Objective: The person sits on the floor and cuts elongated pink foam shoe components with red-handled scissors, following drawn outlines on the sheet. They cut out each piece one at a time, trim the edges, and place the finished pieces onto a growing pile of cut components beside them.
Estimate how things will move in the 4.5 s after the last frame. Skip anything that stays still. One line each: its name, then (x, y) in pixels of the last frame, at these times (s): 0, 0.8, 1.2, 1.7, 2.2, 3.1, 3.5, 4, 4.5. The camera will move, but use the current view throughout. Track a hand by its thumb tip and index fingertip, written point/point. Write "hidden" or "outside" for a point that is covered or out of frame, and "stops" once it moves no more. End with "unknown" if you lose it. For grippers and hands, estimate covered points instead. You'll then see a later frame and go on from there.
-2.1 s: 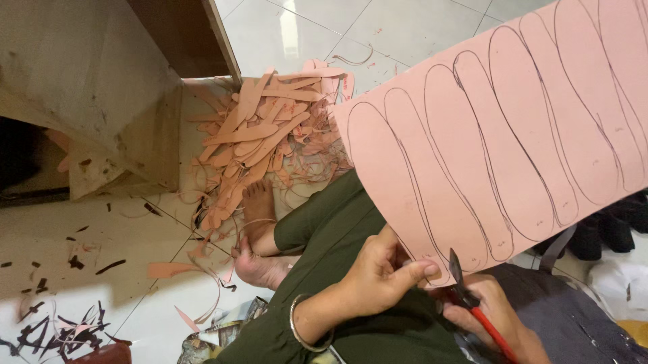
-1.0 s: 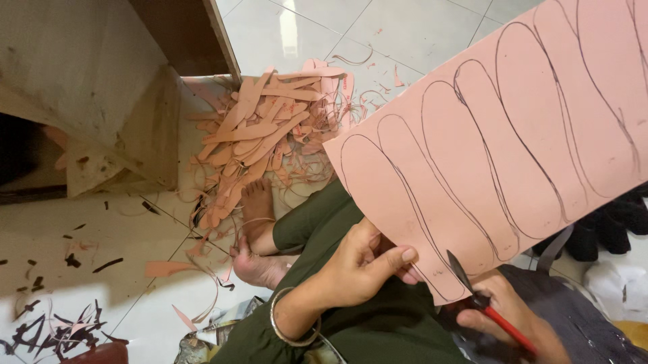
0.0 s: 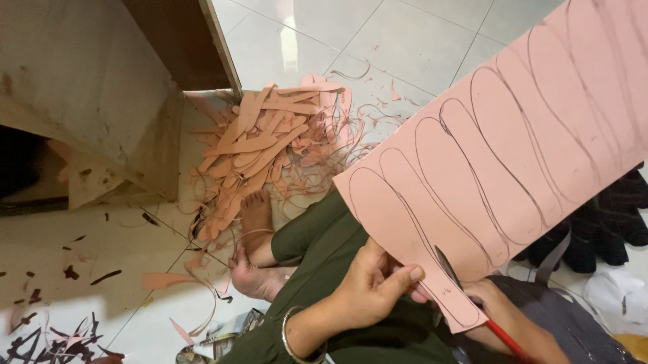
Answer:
red-handled scissors: (468, 301) (448, 272) (439, 272) (431, 281) (429, 282) (463, 297) (450, 293) (442, 297) (434, 301)
pink foam sheet with drawn outlines: (506, 167) (491, 158) (497, 161) (481, 170) (481, 170) (448, 147) (472, 171) (481, 167) (467, 179)
left hand: (414, 270)/(416, 234) (421, 274)/(428, 254) (406, 277)/(409, 249) (396, 267)/(402, 261) (397, 273)/(403, 269) (372, 230)/(366, 209) (401, 251)/(394, 228) (403, 255)/(396, 235) (393, 241)/(392, 257)
right hand: (449, 320)/(438, 302) (437, 292)/(429, 288) (423, 308)/(417, 297) (421, 311)/(414, 298) (416, 326)/(414, 306) (487, 317)/(463, 307) (466, 311)/(425, 299) (451, 315)/(426, 308) (436, 321)/(418, 310)

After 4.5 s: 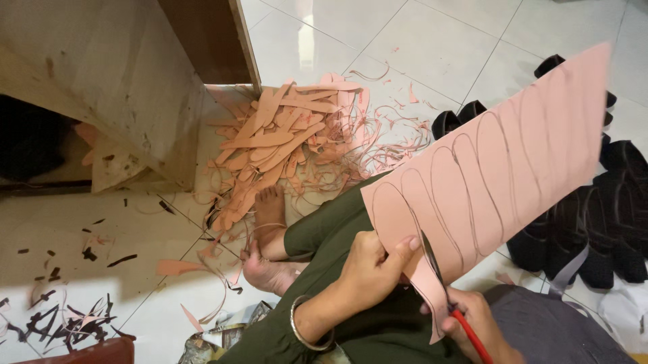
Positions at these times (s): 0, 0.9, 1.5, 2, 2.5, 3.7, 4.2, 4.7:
red-handled scissors: (449, 303) (451, 303) (450, 303) (437, 289) (432, 299) (424, 305) (439, 311) (442, 314)
pink foam sheet with drawn outlines: (493, 182) (499, 197) (499, 197) (477, 204) (475, 211) (449, 217) (501, 208) (498, 208)
left hand: (414, 240)/(411, 256) (428, 264)/(432, 283) (424, 242)/(416, 257) (409, 237)/(412, 256) (409, 248)/(408, 265) (385, 255)/(382, 266) (412, 258)/(411, 273) (416, 259)/(418, 274)
right hand: (451, 323)/(431, 312) (459, 319)/(427, 308) (456, 317)/(428, 309) (446, 304)/(420, 310) (438, 314)/(412, 312) (410, 314)/(432, 322) (427, 322)/(425, 315) (431, 327)/(429, 320)

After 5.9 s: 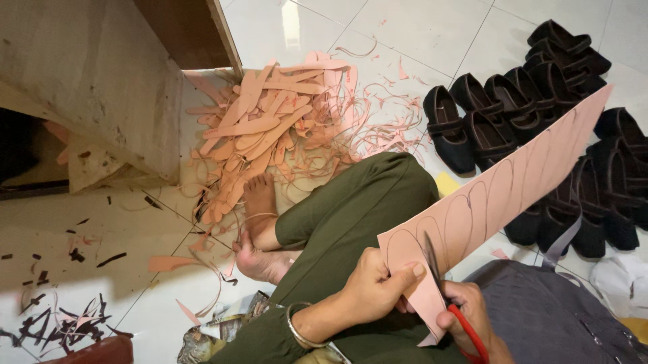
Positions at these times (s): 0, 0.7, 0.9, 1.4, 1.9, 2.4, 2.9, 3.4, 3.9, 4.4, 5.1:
red-handled scissors: (446, 298) (449, 298) (449, 298) (458, 301) (480, 297) (461, 297) (452, 295) (451, 293) (450, 293) (447, 288) (447, 277)
pink foam sheet with drawn outlines: (496, 197) (490, 190) (477, 187) (411, 201) (428, 209) (437, 209) (467, 201) (459, 200) (468, 202) (472, 199) (476, 204)
left hand: (419, 267)/(417, 286) (418, 258)/(417, 274) (418, 259)/(416, 276) (377, 217)/(379, 237) (393, 222)/(385, 244) (406, 235)/(394, 257) (420, 255)/(417, 268) (420, 255)/(415, 273) (424, 257)/(413, 277) (424, 259)/(412, 281) (428, 262)/(411, 288)
right hand: (446, 317)/(422, 307) (450, 319)/(430, 305) (452, 321)/(430, 306) (486, 329)/(458, 300) (524, 321)/(477, 314) (505, 316)/(453, 300) (487, 318)/(436, 304) (475, 314)/(435, 292) (467, 308)/(434, 301) (464, 305)/(429, 293) (460, 289)/(436, 276)

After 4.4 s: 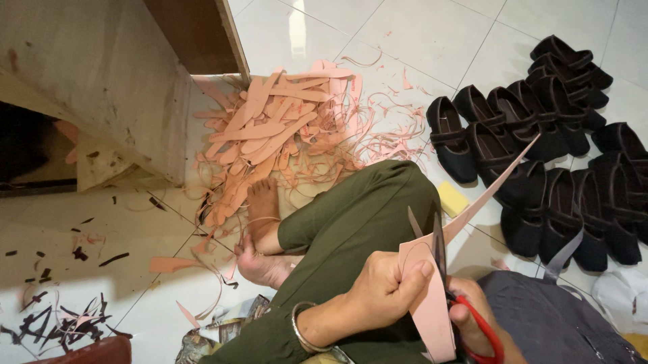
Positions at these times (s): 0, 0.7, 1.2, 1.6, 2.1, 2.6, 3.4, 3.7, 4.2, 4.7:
red-handled scissors: (449, 296) (448, 286) (458, 284) (440, 268) (459, 257) (454, 268) (466, 266) (460, 269) (457, 276) (461, 278)
elongated pink foam piece: hidden hidden (408, 258) (422, 266) (419, 265) (427, 271) (435, 284) stops
left hand: (426, 265)/(415, 287) (430, 268)/(413, 294) (397, 226)/(407, 234) (419, 234)/(427, 225) (440, 218)/(443, 214) (446, 227)/(447, 222) (457, 248)/(460, 243) (454, 239)/(451, 240) (452, 245)/(448, 243) (453, 246)/(451, 248)
right hand: (466, 313)/(430, 301) (462, 297)/(437, 284) (433, 303)/(430, 279) (423, 278)/(417, 272) (455, 285)/(439, 246) (457, 291)/(438, 269) (480, 295)/(465, 257) (470, 304)/(462, 257) (463, 297)/(439, 279) (480, 303)/(438, 279)

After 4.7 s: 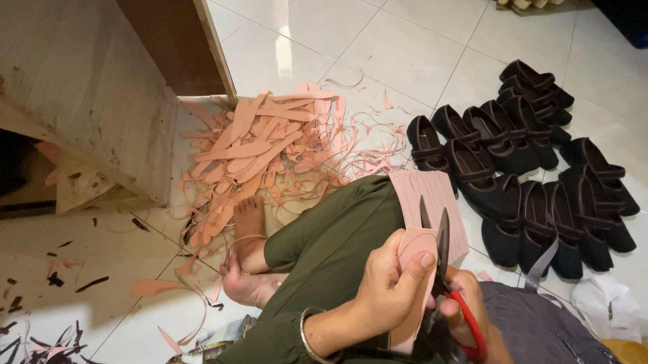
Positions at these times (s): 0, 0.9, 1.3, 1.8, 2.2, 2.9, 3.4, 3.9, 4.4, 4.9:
red-handled scissors: (441, 287) (459, 279) (460, 280) (483, 286) (469, 264) (440, 277) (444, 281) (444, 282) (435, 277) (435, 284)
elongated pink foam piece: (414, 289) (414, 297) (413, 296) (400, 299) (376, 269) (344, 238) (337, 238) (343, 229) (357, 194) (373, 198)
left hand: (429, 254)/(429, 257) (439, 269)/(436, 268) (437, 269)/(436, 267) (436, 278)/(433, 277) (389, 217)/(432, 226) (425, 244)/(415, 242) (425, 247)/(417, 243) (429, 262)/(426, 261) (417, 241)/(416, 245) (425, 253)/(423, 254)
right hand: (458, 309)/(421, 290) (471, 306)/(442, 282) (473, 304)/(452, 293) (505, 312)/(471, 301) (502, 279)/(458, 298) (447, 299)/(415, 278) (457, 303)/(422, 285) (453, 309)/(422, 288) (440, 297)/(415, 294) (442, 304)/(409, 288)

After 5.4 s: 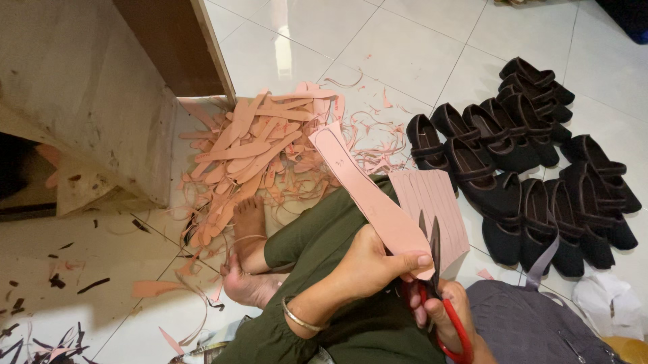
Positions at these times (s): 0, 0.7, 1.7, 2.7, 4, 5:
red-handled scissors: (433, 289) (441, 290) (442, 276) (436, 287) (435, 284) (432, 283)
elongated pink foam piece: (373, 200) (385, 232) (408, 272) (415, 276) (423, 285) (422, 299)
left hand: (425, 257)/(422, 254) (396, 229)/(393, 207) (403, 242)/(390, 206) (409, 253)/(390, 207) (417, 268)/(386, 201) (412, 246)/(404, 247)
right hand: (436, 304)/(419, 305) (422, 299)/(425, 301) (434, 301)/(426, 269) (423, 298)/(417, 299) (415, 287)/(407, 286) (416, 285)/(407, 291)

